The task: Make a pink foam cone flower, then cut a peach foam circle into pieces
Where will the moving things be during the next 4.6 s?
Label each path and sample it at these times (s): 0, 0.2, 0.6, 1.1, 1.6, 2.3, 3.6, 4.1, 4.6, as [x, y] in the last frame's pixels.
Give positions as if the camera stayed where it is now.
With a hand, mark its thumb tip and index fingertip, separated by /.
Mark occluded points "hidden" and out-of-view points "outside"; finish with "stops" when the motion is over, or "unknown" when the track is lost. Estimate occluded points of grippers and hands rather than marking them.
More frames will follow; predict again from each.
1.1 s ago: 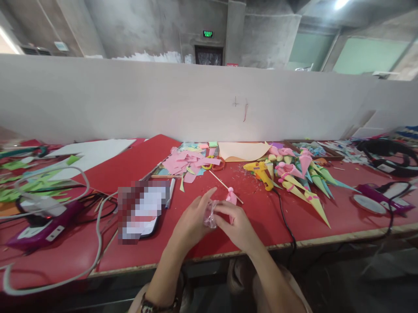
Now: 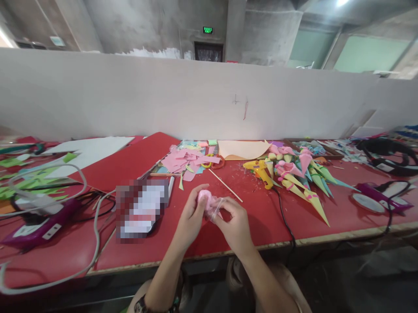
pink foam cone flower: [215, 208] [215, 208] [215, 208] [215, 208] [215, 208] [215, 208] [212, 193] [219, 194] [223, 196]
clear plastic bag of pink clay: [208, 203] [210, 201] [209, 200] [210, 199] [203, 196] [195, 191] [194, 195] stops
right hand: [211, 211]/[209, 211] [213, 210]/[211, 213] [215, 211]/[210, 212] [212, 210]/[210, 213] [231, 195]/[227, 193] [228, 196]/[222, 195] [229, 198]/[225, 196] [238, 193]/[233, 196] [237, 192]/[233, 191]

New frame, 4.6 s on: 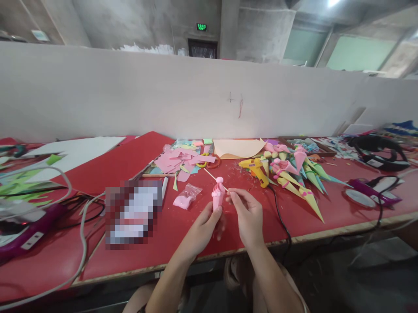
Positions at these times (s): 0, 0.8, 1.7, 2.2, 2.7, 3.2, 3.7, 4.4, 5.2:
pink foam cone flower: [217, 197] [220, 199] [221, 198] [220, 199] [215, 197] [222, 197] [221, 202] [209, 227] [209, 227]
clear plastic bag of pink clay: [186, 197] [186, 197] [186, 197] [186, 197] [186, 197] [186, 197] [191, 195] [205, 198] [206, 203]
left hand: [224, 205]/[224, 215] [227, 209]/[226, 215] [226, 209]/[226, 215] [227, 210]/[227, 214] [220, 207]/[218, 204] [210, 204]/[204, 196] [193, 199]/[179, 177] [203, 204]/[189, 176] [202, 196]/[201, 210]
right hand: [232, 192]/[228, 191] [228, 196]/[228, 183] [229, 195]/[223, 184] [227, 195]/[223, 185] [218, 200]/[218, 188] [224, 195]/[229, 184] [223, 199]/[231, 185] [222, 200]/[218, 195] [211, 210]/[207, 210]

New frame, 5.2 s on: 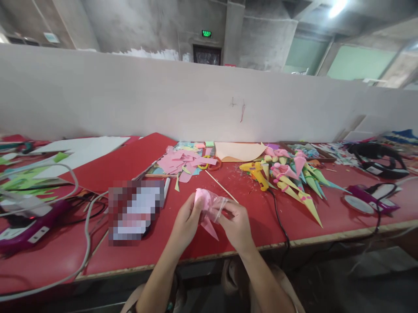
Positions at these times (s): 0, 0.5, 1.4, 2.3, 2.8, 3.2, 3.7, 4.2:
clear plastic bag of pink clay: [209, 203] [210, 203] [217, 198] [210, 203] [210, 204] [211, 204] [211, 201] [209, 198]
left hand: [204, 196]/[203, 210] [205, 197]/[205, 211] [170, 191]/[178, 188] [205, 199]/[208, 203] [209, 203]/[210, 205] [211, 202]/[208, 208] [207, 195]/[206, 203] [204, 194]/[205, 200]
right hand: [213, 210]/[209, 210] [214, 211]/[208, 209] [217, 204]/[214, 202] [209, 210]/[206, 209] [208, 212]/[206, 208] [208, 212]/[208, 208] [214, 207]/[215, 207] [225, 197]/[223, 199]

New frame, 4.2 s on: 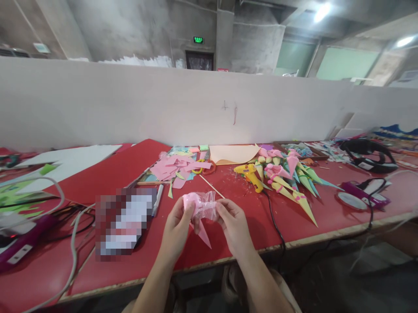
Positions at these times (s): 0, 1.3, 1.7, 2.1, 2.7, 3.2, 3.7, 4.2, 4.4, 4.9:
clear plastic bag of pink clay: [199, 205] [191, 203] [173, 191] [175, 195] stops
small piece of pink clay: hidden [211, 205] [218, 203] [218, 203] [206, 209] [207, 209] [205, 210] [204, 206] [204, 207] [202, 211]
left hand: [196, 201]/[197, 207] [186, 200]/[189, 203] [176, 199]/[172, 204] [180, 200]/[168, 189] [202, 208]/[208, 205] [206, 210]/[208, 211] [205, 210]/[205, 218] [196, 205]/[199, 207] [198, 206]/[204, 206] [204, 210]/[204, 217]
right hand: [217, 203]/[216, 205] [214, 206]/[214, 199] [221, 202]/[222, 200] [220, 202]/[220, 200] [209, 211]/[205, 207] [209, 212]/[206, 209] [210, 214]/[204, 212] [214, 207]/[213, 208] [210, 208]/[207, 205] [207, 212]/[204, 212]

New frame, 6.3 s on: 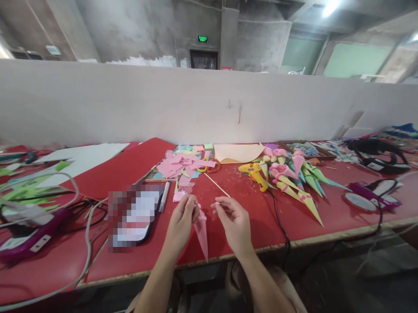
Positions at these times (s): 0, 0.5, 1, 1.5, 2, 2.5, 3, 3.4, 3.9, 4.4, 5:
pink foam cone flower: [201, 230] [201, 230] [201, 230] [201, 230] [201, 230] [201, 230] [201, 230] [201, 230] [199, 220] [205, 211] [200, 218]
left hand: [197, 196]/[196, 210] [197, 199]/[197, 204] [191, 196]/[195, 210] [194, 198]/[195, 201] [188, 195]/[192, 201] [196, 199]/[196, 195] [189, 200]/[191, 208] [192, 212]/[193, 215] [203, 224]/[193, 226] [195, 206]/[191, 196] [158, 205]/[161, 188]
right hand: [218, 205]/[215, 203] [216, 207]/[214, 208] [216, 207]/[213, 209] [215, 207]/[212, 209] [217, 207]/[214, 208] [216, 206]/[214, 208] [211, 216]/[204, 216] [212, 219]/[203, 219] [213, 217]/[203, 215] [216, 211]/[207, 209] [213, 211]/[204, 210]

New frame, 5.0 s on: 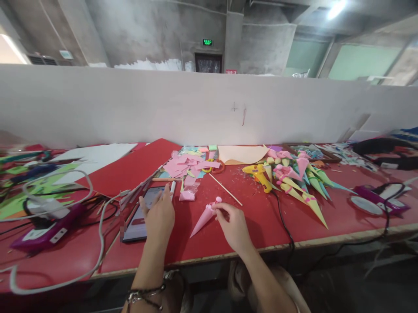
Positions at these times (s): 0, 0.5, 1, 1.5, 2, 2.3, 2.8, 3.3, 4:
pink foam cone flower: [206, 217] [206, 217] [211, 213] [211, 210] [215, 213] stops
left hand: [165, 203]/[168, 186] [194, 201]/[202, 201] [212, 218]/[209, 209] [212, 207]/[214, 208] [214, 207]/[218, 212] [215, 206]/[219, 210] [214, 207]/[216, 202] [215, 208]/[217, 206] [217, 209]/[218, 210]
right hand: [218, 209]/[210, 208] [221, 207]/[216, 206] [224, 202]/[224, 208] [230, 199]/[227, 199] [227, 204]/[221, 202] [223, 205]/[218, 203] [223, 206]/[223, 203] stops

